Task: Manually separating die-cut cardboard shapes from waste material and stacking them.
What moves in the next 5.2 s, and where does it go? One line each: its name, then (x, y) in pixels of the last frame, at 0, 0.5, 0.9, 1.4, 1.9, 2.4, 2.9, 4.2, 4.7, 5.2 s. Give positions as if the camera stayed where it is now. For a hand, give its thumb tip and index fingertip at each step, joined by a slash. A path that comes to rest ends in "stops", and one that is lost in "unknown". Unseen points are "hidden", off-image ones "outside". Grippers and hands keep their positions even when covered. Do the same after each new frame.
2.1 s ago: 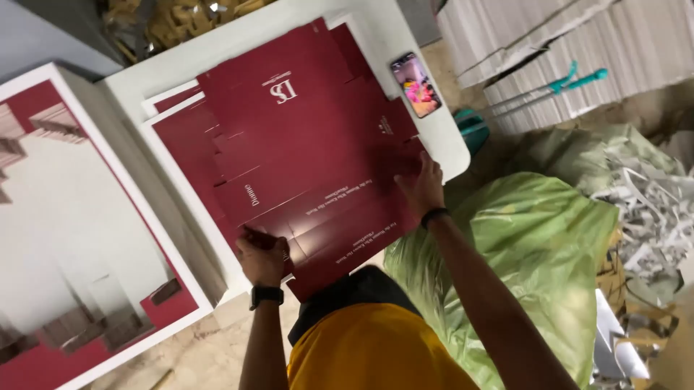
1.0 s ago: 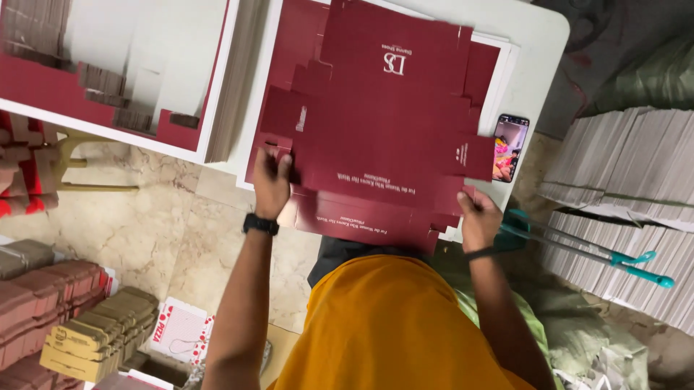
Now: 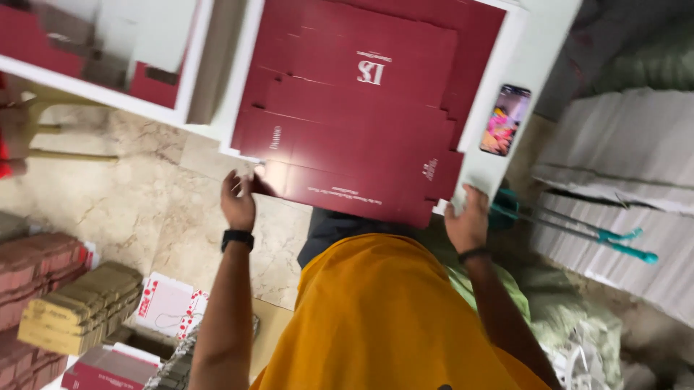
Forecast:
bunch of maroon die-cut box blanks: (358, 117) (354, 118) (351, 119) (352, 122) (356, 123) (363, 137) (361, 140) (323, 143) (119, 204) outside
left hand: (244, 177)/(233, 171) (276, 213)/(245, 173) (263, 206)/(250, 183) (252, 207)/(244, 175) (261, 184)/(254, 188) (266, 182)/(262, 188) (268, 160)/(266, 169) (222, 248)/(227, 246) (104, 362)/(124, 334) outside
right hand: (450, 205)/(465, 184) (437, 203)/(430, 155) (437, 205)/(433, 155) (441, 209)/(466, 187) (422, 209)/(459, 204) (436, 215)/(459, 209) (435, 218)/(451, 211) (460, 164)/(454, 156) (244, 128)/(245, 110) (5, 171)/(16, 176)

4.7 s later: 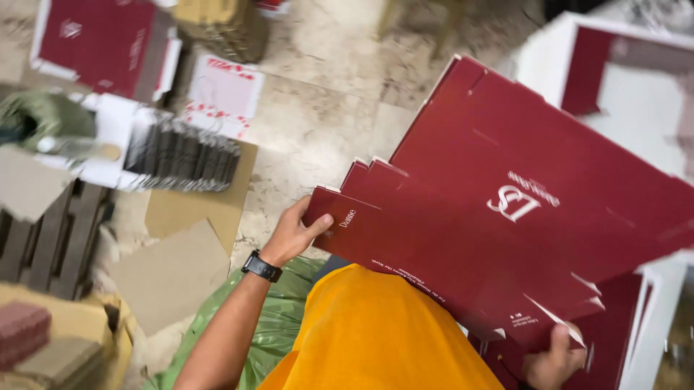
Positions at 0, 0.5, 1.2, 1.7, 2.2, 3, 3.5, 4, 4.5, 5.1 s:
bunch of maroon die-cut box blanks: (488, 222) (302, 45) outside outside outside outside (19, 10) (20, 12) (7, 6) outside
left hand: (328, 211)/(332, 200) (222, 139)/(238, 168) (135, 62)/(151, 83) (46, 37)/(73, 54) (73, 67)/(94, 83) (113, 99)/(85, 101) (125, 99)/(100, 92) (122, 107)/(90, 110) (114, 98)/(116, 99) (117, 99)/(119, 108)
right hand: (564, 326)/(572, 319) (512, 127)/(503, 129) outside outside outside outside outside outside outside outside

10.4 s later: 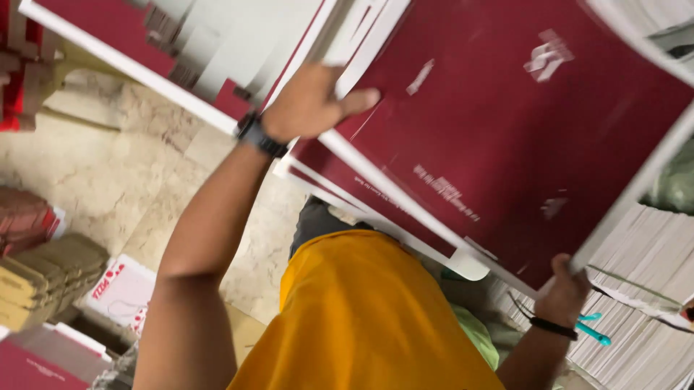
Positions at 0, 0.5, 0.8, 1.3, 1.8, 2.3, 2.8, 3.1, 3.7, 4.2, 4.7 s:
bunch of white-bordered maroon printed sheets: (504, 114) (432, 135) (431, 138) (427, 138) (416, 136) (420, 135) (421, 130) (422, 130) (422, 131) (432, 129) (418, 128)
left hand: (377, 94)/(327, 103) (325, 143)/(303, 133) (316, 146)/(301, 144) (314, 150)/(296, 138) (301, 145)/(289, 139) (301, 144)/(290, 140) (289, 175)/(282, 171) (294, 164)/(288, 169) (307, 159)/(294, 160) (329, 143)/(326, 144) (320, 158)/(312, 151)
right hand: (563, 254)/(559, 269) (471, 238)/(480, 244) (466, 231)/(480, 241) (471, 230)/(487, 240) (468, 229)/(483, 239) (469, 228)/(478, 237) (465, 228)/(471, 240) (463, 226)/(471, 237) (464, 227)/(472, 239) (474, 221)/(478, 230) (467, 223)/(491, 232)

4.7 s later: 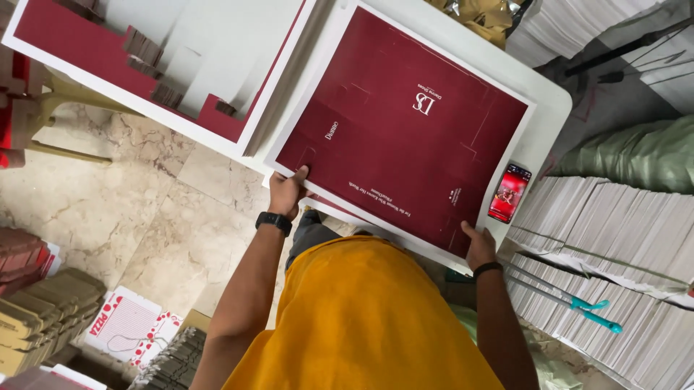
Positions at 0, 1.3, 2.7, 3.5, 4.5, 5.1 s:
bunch of white-bordered maroon printed sheets: (403, 130) (393, 140) (391, 138) (392, 137) (398, 143) (405, 141)
left hand: (308, 166)/(300, 160) (274, 182)/(241, 172) (264, 193)/(253, 171) (260, 181)/(252, 174) (277, 173)/(263, 168) (306, 168)/(301, 162)
right hand: (460, 218)/(485, 226) (450, 224)/(456, 229) (441, 265)/(456, 236) (439, 268)/(455, 239) (438, 262)/(462, 238) (452, 250)/(473, 244)

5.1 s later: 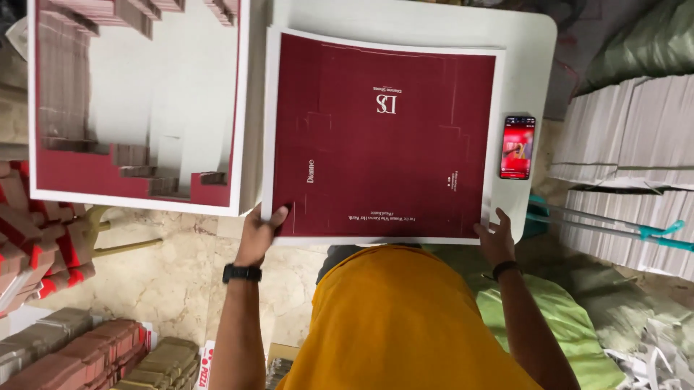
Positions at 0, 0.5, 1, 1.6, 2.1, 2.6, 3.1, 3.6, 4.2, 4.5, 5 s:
bunch of white-bordered maroon printed sheets: (382, 139) (378, 152) (376, 154) (379, 154) (385, 149) (384, 150) (421, 123) (420, 179) (430, 162) (411, 182) (402, 229)
left hand: (290, 207)/(287, 201) (283, 220)/(284, 209) (265, 212)/(262, 207) (274, 223)/(264, 238) (293, 209)/(282, 203) (297, 181)/(288, 181) (288, 184)/(275, 178) (291, 204)/(272, 186) (281, 183)/(248, 167) (294, 196)/(254, 173) (280, 221)/(235, 186)
right hand: (476, 224)/(498, 209) (495, 203)/(497, 211) (506, 205)/(501, 206) (490, 207)/(482, 198) (500, 182)/(501, 174) (494, 157)/(498, 154) (533, 183)/(544, 166) (549, 209)/(534, 216) (557, 204)/(555, 206) (511, 210)/(549, 205) (530, 226)/(541, 212)

